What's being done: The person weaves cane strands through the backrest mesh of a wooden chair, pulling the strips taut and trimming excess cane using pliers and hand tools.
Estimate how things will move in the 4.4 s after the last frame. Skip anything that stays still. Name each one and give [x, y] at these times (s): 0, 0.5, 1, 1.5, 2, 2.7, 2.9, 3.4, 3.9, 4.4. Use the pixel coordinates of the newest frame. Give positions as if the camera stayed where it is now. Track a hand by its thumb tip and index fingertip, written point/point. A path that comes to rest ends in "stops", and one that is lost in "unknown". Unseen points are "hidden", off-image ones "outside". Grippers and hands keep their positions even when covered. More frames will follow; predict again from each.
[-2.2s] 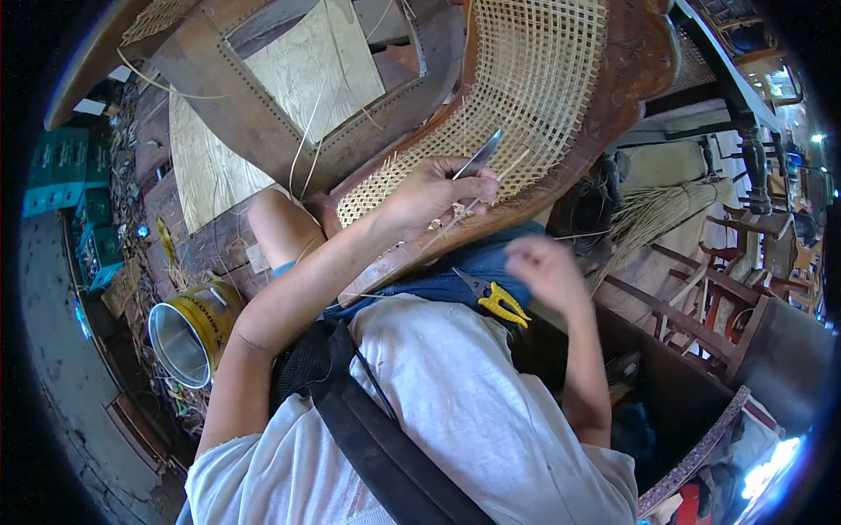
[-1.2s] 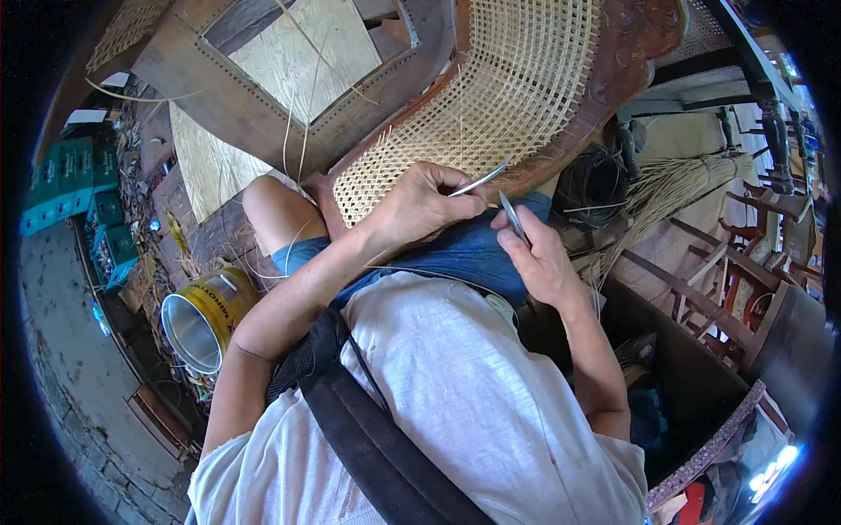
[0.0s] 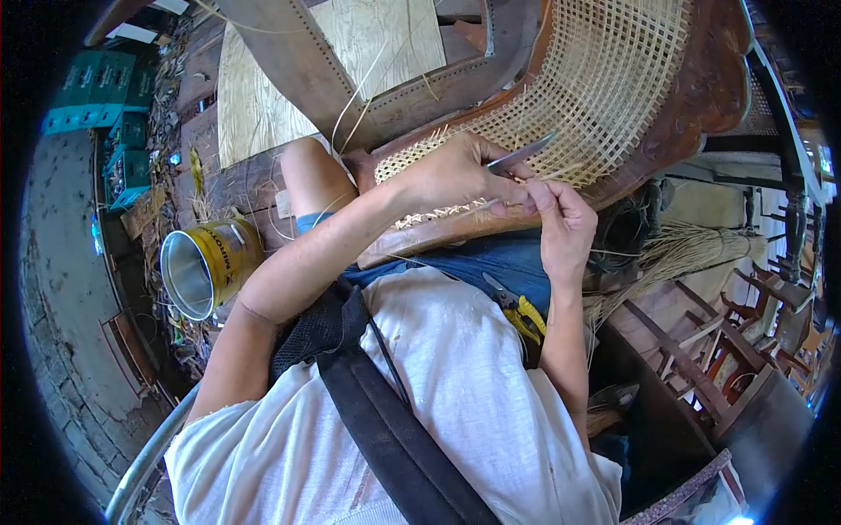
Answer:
small metal blade tool: [513, 157] [441, 56] [392, 8] [343, 70] [355, 125] [254, 182] [352, 132] [327, 170] [305, 170] [265, 242]
long thin cane strand: [536, 181] [459, 113] [402, 124] [404, 140] [391, 142] [364, 153] [386, 143] [355, 165] [335, 173] [296, 243]
left hand: [532, 191]/[534, 189] [475, 70]/[484, 70] [432, 10]/[442, 7] [366, 78]/[378, 93] [375, 144]/[388, 147] [279, 183]/[283, 170] [376, 168]/[374, 143] [345, 209]/[346, 192] [332, 197]/[335, 201] [275, 256]/[281, 248]
right hand: [537, 184]/[529, 190] [406, 277]/[408, 275] [398, 165]/[396, 138] [399, 142]/[389, 138] [397, 142]/[387, 137] [455, 100]/[449, 99] [433, 110]/[427, 108] [392, 116]/[387, 116] [356, 158]/[355, 162] [336, 236]/[322, 213]

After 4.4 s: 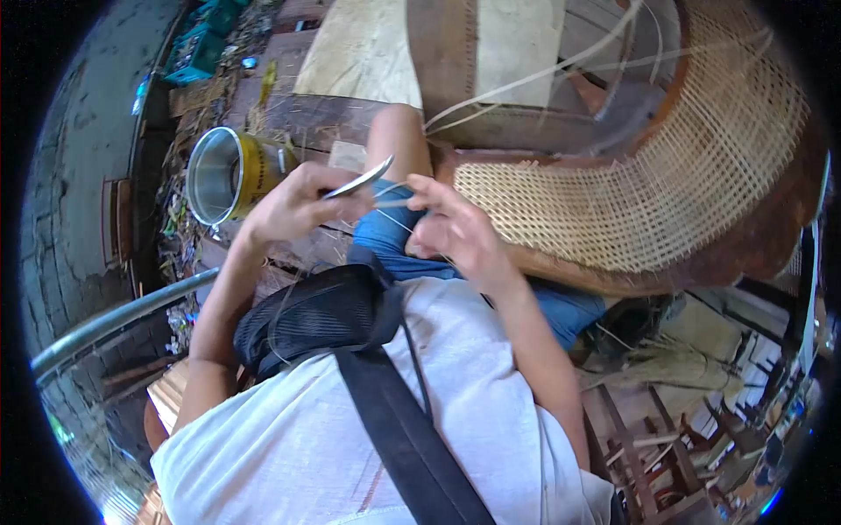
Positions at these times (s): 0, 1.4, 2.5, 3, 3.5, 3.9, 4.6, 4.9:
small metal blade tool: [352, 185] [516, 242] [605, 178] [552, 162] [540, 171] [531, 148] [541, 165] [533, 162]
long thin cane strand: [388, 203] [380, 153] [465, 116] [458, 132] [519, 160] [521, 161] [523, 170] [518, 171]
left hand: [358, 204]/[364, 199] [360, 160]/[365, 149] [558, 159]/[559, 156] [542, 160]/[537, 154] [517, 156]/[515, 154] [518, 158]/[516, 159] [515, 156]/[517, 157] [510, 160]/[515, 161]
right hand: [439, 217]/[427, 188] [482, 207]/[483, 212] [586, 173]/[589, 186] [552, 170]/[561, 169] [547, 170]/[550, 175] [540, 181]/[543, 185] [534, 174]/[545, 177] [534, 175]/[537, 180]

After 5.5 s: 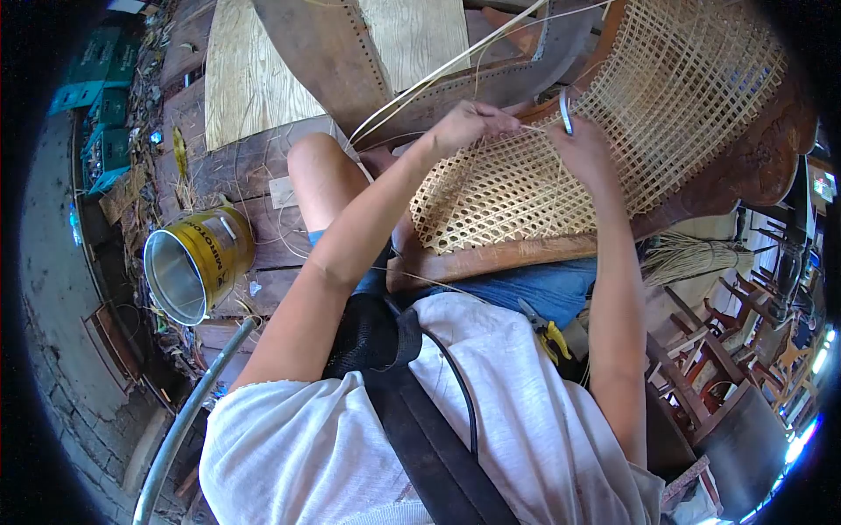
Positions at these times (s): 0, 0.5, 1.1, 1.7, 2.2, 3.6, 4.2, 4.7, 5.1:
small metal blade tool: [566, 115] [490, 122] [508, 161] [572, 148] [514, 163] [510, 147] [573, 160] [565, 123] [521, 168]
long thin cane strand: [532, 129] [473, 141] [491, 148] [518, 159] [493, 147] [490, 145] [527, 165] [543, 141] [508, 159]
left hand: [513, 125]/[517, 129] [472, 130]/[470, 135] [486, 144]/[487, 143] [480, 155]/[489, 151] [490, 132]/[491, 137] [497, 151]/[491, 142] [490, 165]/[493, 155] [525, 141]/[533, 142] [498, 143]/[508, 148]
right hand: [550, 134]/[558, 143] [515, 155]/[514, 149] [518, 162]/[526, 157] [572, 165]/[576, 165] [531, 168]/[531, 167] [514, 166]/[522, 166] [566, 174]/[575, 183] [553, 140]/[559, 152] [534, 169]/[539, 169]

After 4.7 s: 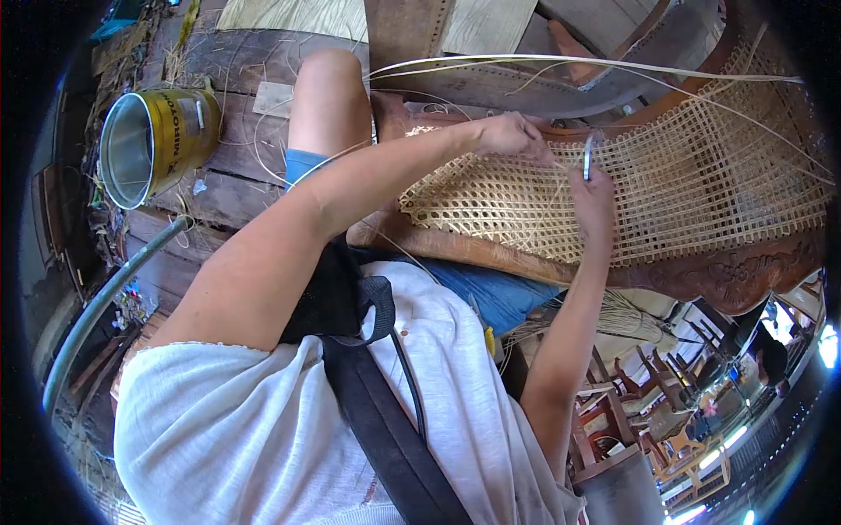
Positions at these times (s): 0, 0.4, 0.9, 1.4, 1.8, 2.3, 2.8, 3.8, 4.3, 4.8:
small metal blade tool: [587, 160] [526, 178] [526, 176] [552, 181] [530, 156] [540, 170] [547, 181] [629, 256] [666, 290] [550, 195]
long thin cane strand: [560, 165] [517, 164] [514, 164] [517, 142] [511, 146] [515, 155] [520, 166] [535, 182] [623, 247] [517, 157]
left hand: [545, 157]/[550, 161] [515, 146]/[521, 154] [519, 153]/[523, 157] [517, 148]/[511, 140] [516, 162]/[522, 154] [510, 163]/[515, 150] [509, 164]/[515, 156] [475, 117]/[461, 110] [614, 242]/[608, 233] [522, 149]/[521, 140]
right hand: [570, 169]/[567, 181] [540, 185]/[542, 187] [528, 183]/[527, 180] [537, 196]/[544, 195] [532, 181]/[527, 179] [543, 191]/[547, 187] [551, 210]/[549, 207] [624, 262]/[625, 260] [657, 276]/[652, 274] [555, 205]/[559, 199]

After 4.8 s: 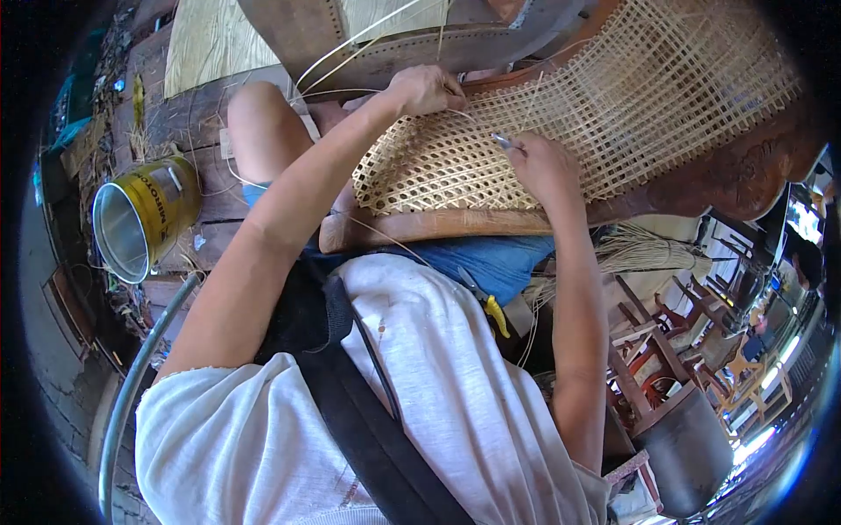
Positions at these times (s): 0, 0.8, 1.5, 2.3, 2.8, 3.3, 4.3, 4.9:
small metal blade tool: [506, 142] [494, 140] [583, 144] [504, 143] [502, 147] [548, 172] [517, 152] [511, 144]
long thin cane strand: [463, 115] [466, 111] [516, 141] [479, 125] [490, 133] [514, 148] [500, 136] [502, 141]
left hand: [463, 106]/[462, 98] [460, 102]/[460, 99] [504, 136]/[506, 130] [483, 109]/[475, 115] [494, 126]/[492, 121] [481, 136]/[487, 125] [498, 121]/[499, 125] [500, 139]/[501, 128]
right hand: [514, 150]/[519, 144] [493, 140]/[497, 144] [560, 154]/[562, 146] [511, 150]/[514, 149] [505, 146]/[509, 142] [555, 176]/[565, 186] [528, 151]/[527, 144] [516, 148]/[529, 148]

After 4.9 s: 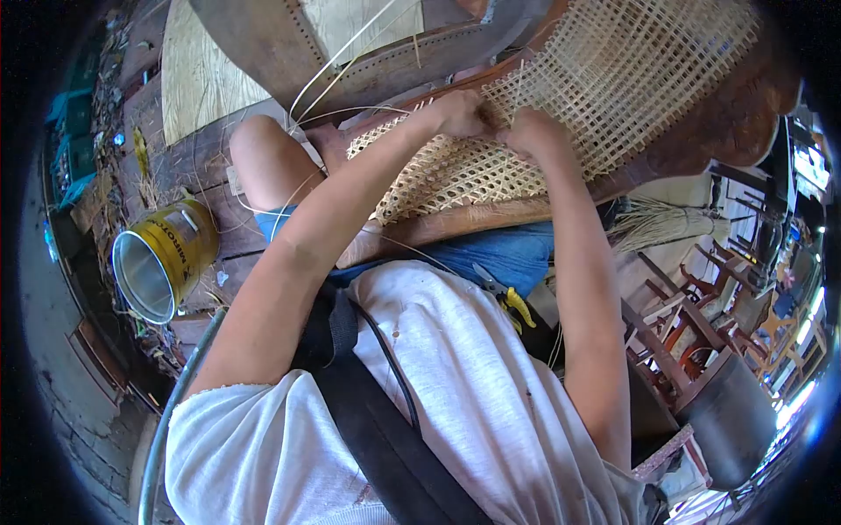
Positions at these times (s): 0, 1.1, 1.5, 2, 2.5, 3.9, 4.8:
small metal blade tool: [503, 135] [583, 143] [632, 140] [529, 148] [520, 145] [576, 141] [526, 149]
long thin cane strand: [494, 134] [507, 135] [564, 126] [506, 125] [499, 123] [561, 137] [513, 135]
left hand: [492, 132]/[492, 122] [462, 129]/[462, 122] [536, 129]/[539, 124] [498, 108]/[499, 107] [489, 113]/[489, 110] [553, 134]/[548, 135] [511, 123]/[507, 128]
right hand: [509, 138]/[522, 136] [574, 140]/[576, 138] [616, 113]/[608, 116] [536, 154]/[542, 150] [529, 143]/[533, 140] [575, 142]/[596, 149] [534, 146]/[539, 139]

